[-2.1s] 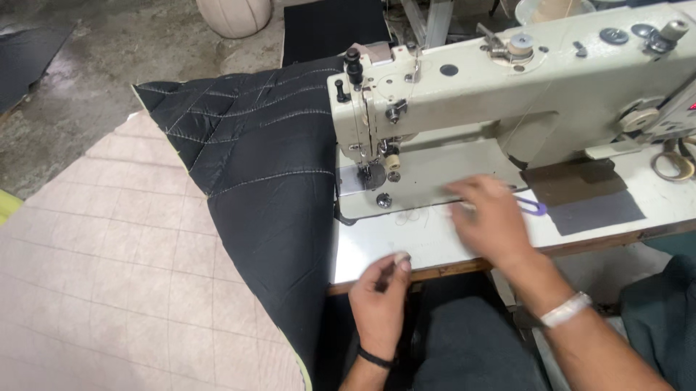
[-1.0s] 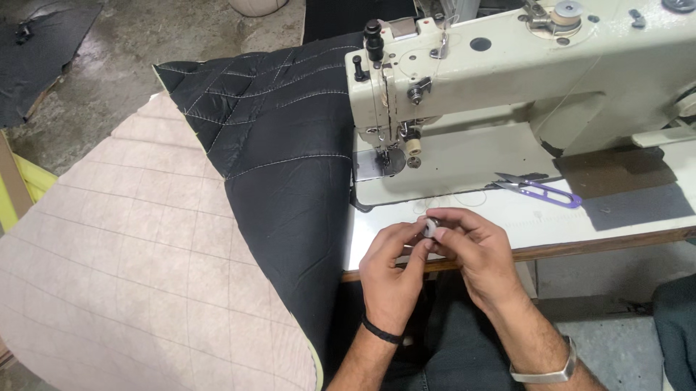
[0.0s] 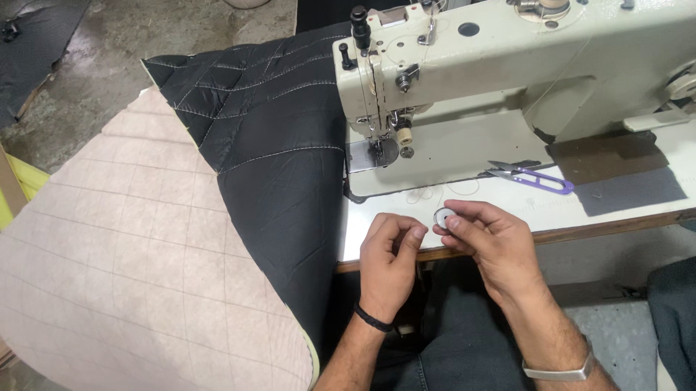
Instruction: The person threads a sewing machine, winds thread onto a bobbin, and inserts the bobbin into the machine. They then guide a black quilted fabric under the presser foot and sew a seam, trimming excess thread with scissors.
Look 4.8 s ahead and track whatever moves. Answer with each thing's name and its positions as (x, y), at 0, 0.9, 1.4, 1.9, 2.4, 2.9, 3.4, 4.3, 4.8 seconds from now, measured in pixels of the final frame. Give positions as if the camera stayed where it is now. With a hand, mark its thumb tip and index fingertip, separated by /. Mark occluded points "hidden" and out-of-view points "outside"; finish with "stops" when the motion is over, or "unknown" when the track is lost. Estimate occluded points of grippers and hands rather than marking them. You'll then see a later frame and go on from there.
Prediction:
small metal bobbin with thread: (445, 218) (449, 233) (453, 239) hidden hidden hidden hidden (400, 277) (394, 311)
metal bobbin case: (443, 218) (448, 232) (451, 240) (447, 259) (443, 252) (425, 260) (426, 259) (397, 282) (392, 317)
left hand: (421, 228)/(419, 231) (409, 229)/(412, 233) (402, 229)/(407, 236) (388, 221)/(393, 226) (399, 250)/(385, 223) (425, 277)/(419, 261) (417, 261)/(419, 255) (388, 272)/(400, 280) (385, 315)/(398, 312)
right hand: (453, 221)/(448, 207) (457, 236)/(456, 222) (453, 248)/(446, 230) (450, 269)/(441, 250) (451, 256)/(442, 244) (434, 267)/(426, 248) (435, 258)/(426, 252) (440, 267)/(430, 269) (506, 272)/(501, 264)

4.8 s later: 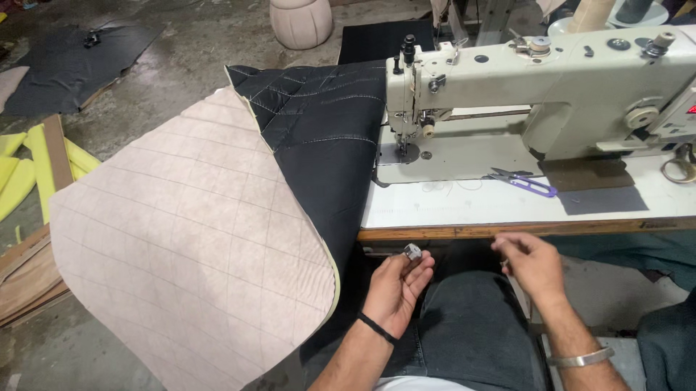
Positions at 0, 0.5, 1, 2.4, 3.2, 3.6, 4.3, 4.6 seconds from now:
metal bobbin case: (412, 252) (431, 252) hidden hidden hidden hidden hidden hidden
cream sewing thread: hidden hidden hidden hidden (515, 137) (517, 123) (504, 87) (492, 87)
left hand: (406, 255)/(416, 253) (425, 254)/(433, 254) (383, 210)/(388, 205) (383, 220)/(383, 221) (492, 296)/(490, 287) (493, 152)/(492, 149) (473, 79)/(464, 67) (444, 66)/(442, 64)
right hand: (501, 244)/(497, 239) (466, 189)/(464, 187) (453, 206)/(454, 206) (451, 197)/(454, 200) (510, 146)/(511, 144) (502, 148)/(493, 148) (502, 121)/(498, 117) (495, 102)/(487, 104)

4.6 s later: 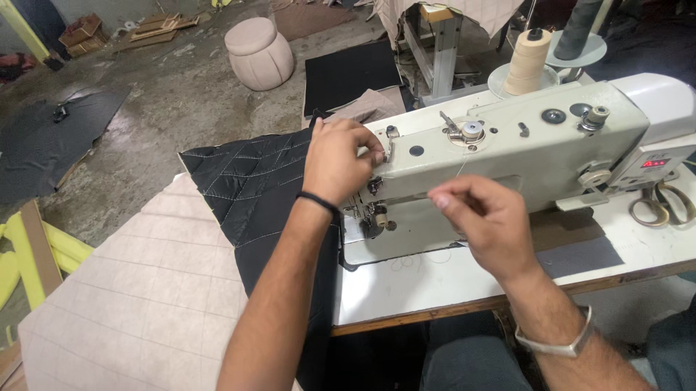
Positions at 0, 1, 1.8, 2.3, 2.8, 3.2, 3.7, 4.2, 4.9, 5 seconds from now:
purple thread snips: (493, 252) (493, 252) (493, 252) (493, 252) (493, 252) (493, 252) (479, 242) (464, 253) (451, 259) (449, 258)
cream sewing thread: (428, 192) (370, 174) (381, 168) (400, 163) (392, 178) (385, 207) (353, 195) (359, 234) (373, 224) (365, 216)
left hand: (379, 154)/(377, 151) (362, 183)/(361, 155) (373, 178)/(376, 170) (393, 172)/(395, 159) (380, 174)/(381, 178) (355, 207)/(356, 201) (344, 195)/(350, 198) (356, 243)/(354, 237) (369, 227)/(368, 222) (358, 217)/(358, 212)
right hand: (438, 197)/(431, 197) (381, 171)/(378, 174) (389, 172)/(390, 168) (405, 157)/(401, 162) (405, 172)/(401, 171) (439, 215)/(440, 212) (476, 255)/(478, 241) (460, 260)/(461, 246) (435, 265)/(436, 264) (436, 264)/(437, 262)

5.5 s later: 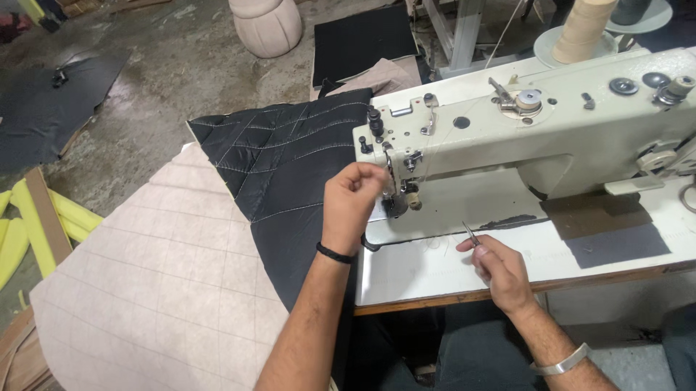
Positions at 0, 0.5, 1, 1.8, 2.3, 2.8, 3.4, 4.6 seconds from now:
purple thread snips: (476, 242) (399, 215) (404, 222) (412, 241) (411, 246) (399, 227) (387, 225) (396, 262)
cream sewing thread: (389, 179) (379, 177) (386, 166) (374, 182) (368, 190) (375, 190) (373, 218) (391, 264)
left hand: (379, 175)/(382, 177) (361, 183)/(369, 194) (351, 163)/(361, 169) (211, 242)/(215, 238) (365, 203)/(367, 203) (330, 196)/(338, 209) (360, 219)/(374, 228) (383, 267)/(387, 271)
right hand: (484, 250)/(462, 251) (410, 202)/(391, 225) (414, 210)/(399, 232) (418, 235)/(407, 250) (420, 239)/(408, 253) (396, 242)/(404, 234) (389, 220)/(380, 216) (403, 258)/(399, 273)

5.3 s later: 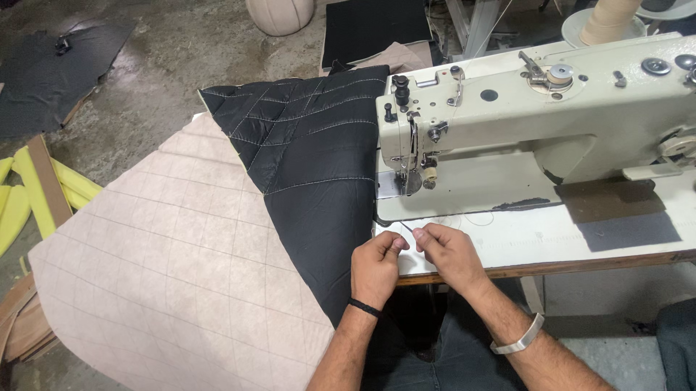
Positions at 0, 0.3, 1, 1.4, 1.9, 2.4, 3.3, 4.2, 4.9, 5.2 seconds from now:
purple thread snips: (415, 234) (420, 233) (425, 224) (425, 224) (425, 228) (447, 225) (414, 199) (416, 184) (464, 244) (503, 207)
cream sewing thread: (409, 239) (408, 237) hidden hidden (392, 161) (406, 164) (401, 237) (407, 247) (430, 248) (402, 205)
tangled scrap of beige thread: hidden hidden (387, 237) (317, 236) (233, 234) stops
left hand: (401, 240)/(404, 244) (400, 238)/(404, 244) (380, 229)/(382, 235) (243, 207)/(222, 188) (384, 167)/(377, 162) (374, 179)/(378, 189) (401, 278)/(405, 270) (406, 278)/(413, 270) (420, 254)/(422, 248) (398, 209)/(398, 203)
right hand: (417, 230)/(421, 253) (423, 230)/(421, 250) (427, 220)/(424, 242) (431, 222)/(424, 239) (430, 226)/(423, 240) (439, 225)/(429, 235) (395, 194)/(392, 186) (401, 175)/(401, 171) (444, 254)/(438, 253) (476, 214)/(470, 213)

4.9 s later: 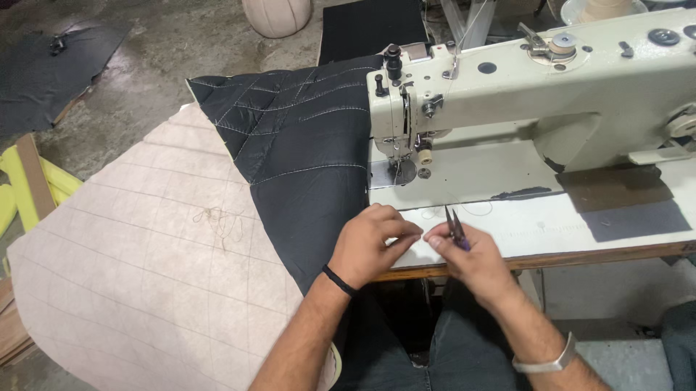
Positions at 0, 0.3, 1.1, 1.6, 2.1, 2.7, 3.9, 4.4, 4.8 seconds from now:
purple thread snips: (457, 230) (496, 192) (495, 186) (511, 189) (505, 188) hidden (576, 190) (597, 195) (597, 195)
cream sewing thread: (422, 234) (395, 192) (395, 185) (402, 167) (402, 167) (403, 169) (428, 201) (428, 201) (429, 194)
left hand: (411, 238)/(413, 232) (390, 196)/(390, 191) (395, 191)/(392, 188) (399, 168)/(396, 166) (397, 168)/(394, 168) (397, 170)/(393, 168) (443, 223)/(439, 222) (438, 228)/(437, 228) (446, 216)/(441, 214)
right hand: (436, 241)/(431, 240) (469, 201)/(463, 201) (472, 197)/(466, 196) (485, 199)/(480, 197) (479, 199)/(474, 198) (406, 168)/(410, 173) (567, 202)/(584, 181) outside outside

